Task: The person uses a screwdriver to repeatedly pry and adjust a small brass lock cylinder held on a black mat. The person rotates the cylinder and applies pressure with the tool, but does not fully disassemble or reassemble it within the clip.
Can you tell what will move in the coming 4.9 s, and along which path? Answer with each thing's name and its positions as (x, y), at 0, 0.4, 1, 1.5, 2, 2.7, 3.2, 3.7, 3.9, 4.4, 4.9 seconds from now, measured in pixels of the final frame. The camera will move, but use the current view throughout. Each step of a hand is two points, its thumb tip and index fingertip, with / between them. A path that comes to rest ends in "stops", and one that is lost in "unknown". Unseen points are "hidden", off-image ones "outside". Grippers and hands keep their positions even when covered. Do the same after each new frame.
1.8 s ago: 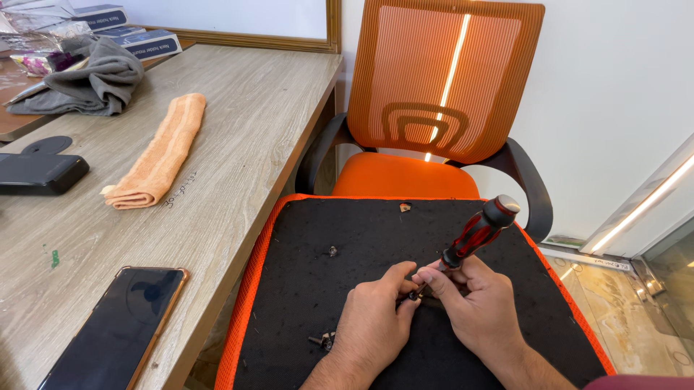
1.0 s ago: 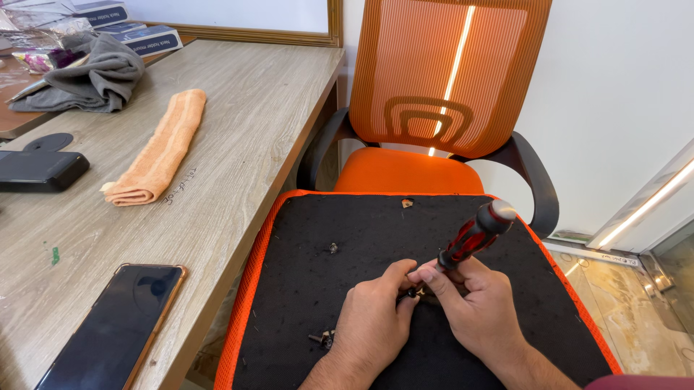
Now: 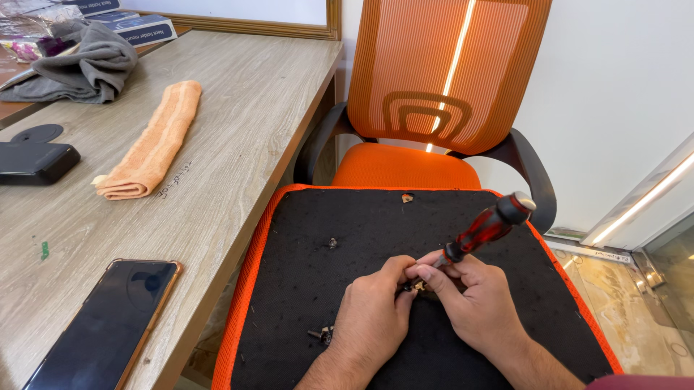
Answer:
red and black screwdriver: (468, 242) (462, 234) (457, 232) (462, 237) (467, 241) (484, 244) (453, 249) (415, 258) (413, 259) (415, 256) (408, 260)
small metal lock cylinder: (408, 286) (407, 289) (409, 291) (408, 290) (410, 289) (411, 285) (397, 275) (384, 265) (384, 265) (374, 267) (385, 275)
left hand: (414, 292)/(411, 265) (413, 294)/(410, 265) (415, 295)/(413, 265) (416, 294)/(413, 266) (416, 294)/(412, 263) (415, 289)/(411, 264) (396, 279)/(404, 266) (383, 269)/(375, 241) (387, 266)/(374, 237) (378, 270)/(365, 231) (391, 279)/(378, 251)
right hand: (424, 272)/(417, 267) (425, 271)/(421, 265) (421, 274)/(421, 267) (423, 277)/(418, 254) (423, 276)/(422, 265) (443, 258)/(452, 234) (437, 250)/(433, 250) (408, 281)/(418, 249) (407, 281)/(415, 249) (412, 279)/(418, 244) (409, 284)/(409, 245)

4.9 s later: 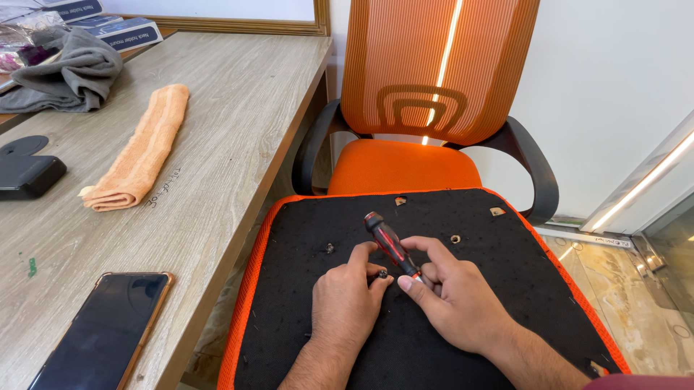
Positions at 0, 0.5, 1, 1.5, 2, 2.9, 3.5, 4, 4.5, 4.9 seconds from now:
red and black screwdriver: (403, 258) (397, 262) (399, 256) (392, 256) (384, 274) (396, 251) (386, 263) stops
left hand: (388, 278)/(373, 251) (384, 279)/(365, 247) (376, 276)/(359, 234) (373, 273)/(344, 226) (372, 278)/(343, 226) stops
right hand: (405, 283)/(403, 243) (400, 285)/(396, 247) (402, 276)/(401, 240) (395, 275)/(398, 243) (388, 294)/(383, 264) (404, 272)/(403, 240) (394, 288)/(387, 253) (394, 290)/(387, 262) stops

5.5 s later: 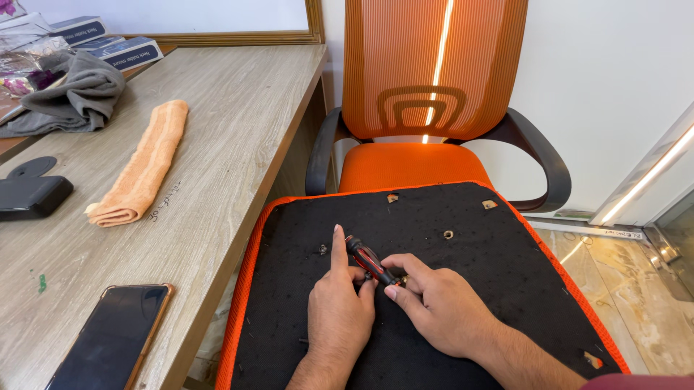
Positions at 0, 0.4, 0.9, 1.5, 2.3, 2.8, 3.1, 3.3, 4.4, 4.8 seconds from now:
red and black screwdriver: (382, 273) (381, 268) (382, 275) (380, 279) (377, 282) (377, 279) (390, 253) (420, 226) (419, 231) (424, 234)
small metal lock cylinder: (368, 276) (369, 275) (362, 273) (361, 275) (360, 277) (359, 278) (367, 280) (393, 291) (408, 299) (408, 296)
left hand: (371, 281)/(334, 227) (373, 279)/(334, 226) (364, 280)/(325, 227) (365, 280)/(328, 229) (362, 283)/(320, 230) (364, 280)/(330, 233) (376, 281)/(339, 232) (404, 297)/(394, 273) (409, 300)/(406, 289) (417, 306)/(407, 293)
right hand: (392, 293)/(382, 263) (393, 291)/(386, 258) (390, 297)/(386, 262) (386, 306)/(380, 268) (384, 311)/(375, 270) (384, 305)/(375, 264) (397, 282)/(397, 245) (415, 266)/(453, 206) (412, 266)/(436, 211) (415, 265)/(441, 211)

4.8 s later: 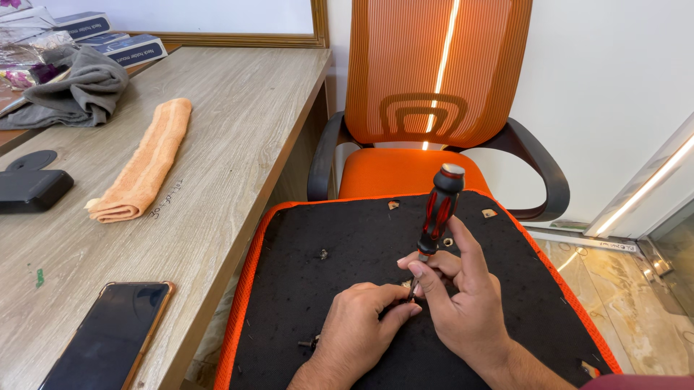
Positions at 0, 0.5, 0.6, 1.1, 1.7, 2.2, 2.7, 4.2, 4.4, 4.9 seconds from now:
red and black screwdriver: (429, 238) (426, 242) (423, 244) (422, 248) (417, 252) (426, 245) (427, 241) (424, 244) (423, 239) (427, 238)
small metal lock cylinder: (411, 300) (408, 300) (408, 299) (405, 295) (402, 294) stops
left hand: (419, 310)/(409, 297) (417, 309)/(406, 299) (416, 308)/(405, 300) (414, 305)/(404, 298) (412, 306)/(402, 300) (410, 303)/(401, 294) (405, 300)/(399, 293) (408, 300)/(397, 298) (408, 301)/(398, 297) (409, 300)/(394, 302)
right hand: (419, 269)/(447, 216) (411, 273)/(433, 226) (410, 274)/(428, 230) (405, 278)/(412, 279) (401, 284)/(406, 283) (403, 276)/(402, 275) (408, 274)/(401, 264) (400, 277)/(400, 272) (403, 276)/(400, 265) (400, 276)/(404, 270)

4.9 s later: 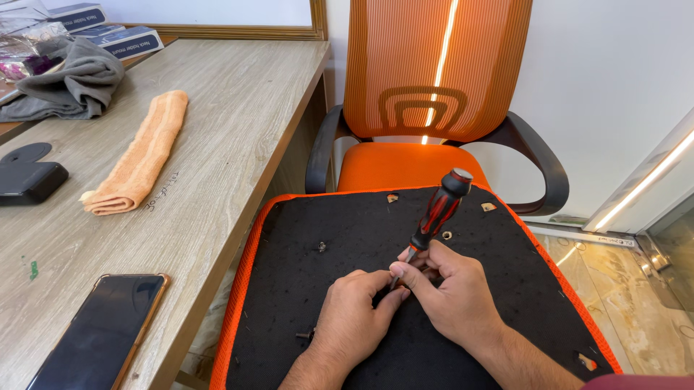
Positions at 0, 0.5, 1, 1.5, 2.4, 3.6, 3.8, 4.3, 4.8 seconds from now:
red and black screwdriver: (425, 232) (426, 233) (424, 238) (386, 237) (451, 242) (442, 238) (442, 239) (445, 244) (446, 248)
small metal lock cylinder: (395, 285) (393, 289) (393, 290) (374, 272) (381, 280) stops
left hand: (406, 294)/(392, 295) (405, 299)/(396, 286) (401, 300)/(393, 289) (378, 274)/(370, 260) (387, 286)/(384, 274) stops
right hand: (398, 269)/(402, 264) (401, 270)/(403, 262) (400, 272)/(400, 269) (410, 253)/(400, 266) (404, 261)/(400, 257) (403, 264)/(402, 245) (402, 264)/(402, 246) (400, 266)/(390, 254) (400, 266)/(395, 246)

